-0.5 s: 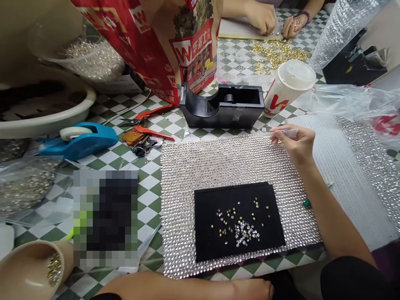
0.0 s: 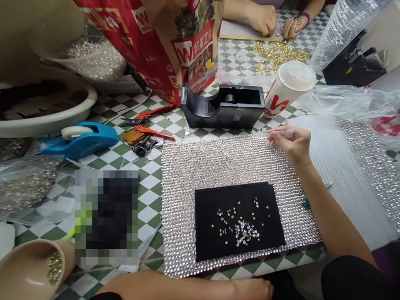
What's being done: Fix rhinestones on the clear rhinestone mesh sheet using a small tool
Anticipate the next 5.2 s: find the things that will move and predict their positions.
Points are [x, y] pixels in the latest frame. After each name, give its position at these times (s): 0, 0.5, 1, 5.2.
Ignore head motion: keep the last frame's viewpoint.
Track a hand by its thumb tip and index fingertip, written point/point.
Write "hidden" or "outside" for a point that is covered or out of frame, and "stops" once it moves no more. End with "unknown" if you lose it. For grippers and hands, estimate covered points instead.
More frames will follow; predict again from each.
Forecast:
small white applicator tool: [282, 133] [280, 133] [279, 133] [272, 131]
right hand: [269, 132]/[268, 133] [267, 132]/[266, 132] [267, 132]/[264, 132] [259, 131]/[257, 133]

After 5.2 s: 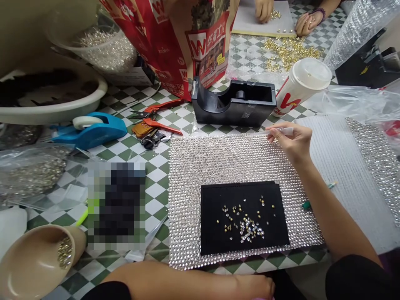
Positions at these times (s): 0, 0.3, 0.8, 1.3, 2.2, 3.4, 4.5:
small white applicator tool: [282, 130] [276, 130] [276, 132] [275, 131] [278, 131] [273, 128] [269, 132]
left hand: [262, 295]/[263, 292] [265, 298]/[265, 292] [264, 299]/[265, 296] [263, 296]/[264, 292] [264, 298]/outside [261, 295]/outside unknown
right hand: [268, 129]/[266, 131] [263, 130]/[262, 131] [265, 131]/[263, 132] [263, 130]/[260, 131] [264, 129]/[262, 131] [260, 128]/[258, 130] [257, 132]/[255, 133]

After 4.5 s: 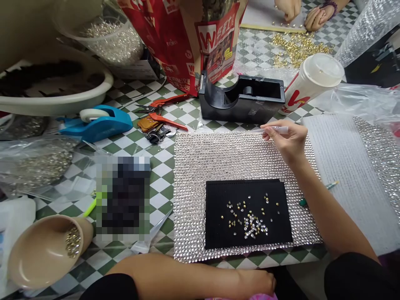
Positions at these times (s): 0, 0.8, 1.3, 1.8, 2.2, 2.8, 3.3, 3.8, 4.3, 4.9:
small white applicator tool: [276, 129] [277, 130] [270, 130] [273, 130] [267, 130] [270, 131] [264, 130] stops
right hand: [264, 129]/[262, 130] [263, 130]/[261, 130] [258, 129]/[255, 130] [261, 129]/[258, 130] [255, 130]/[253, 131] [258, 130]/[255, 130] [253, 131]/[250, 131] stops

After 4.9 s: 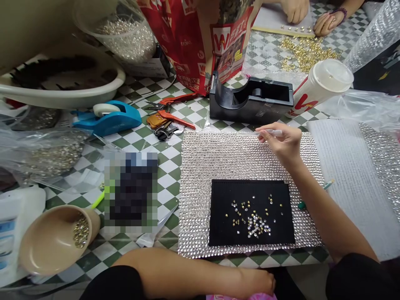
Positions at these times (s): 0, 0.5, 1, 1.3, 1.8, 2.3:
left hand: [260, 284]/[261, 291] [258, 292]/[257, 295] [261, 296]/[259, 297] [257, 292]/[254, 298] [259, 289]/[258, 296] [274, 294]/[270, 288]

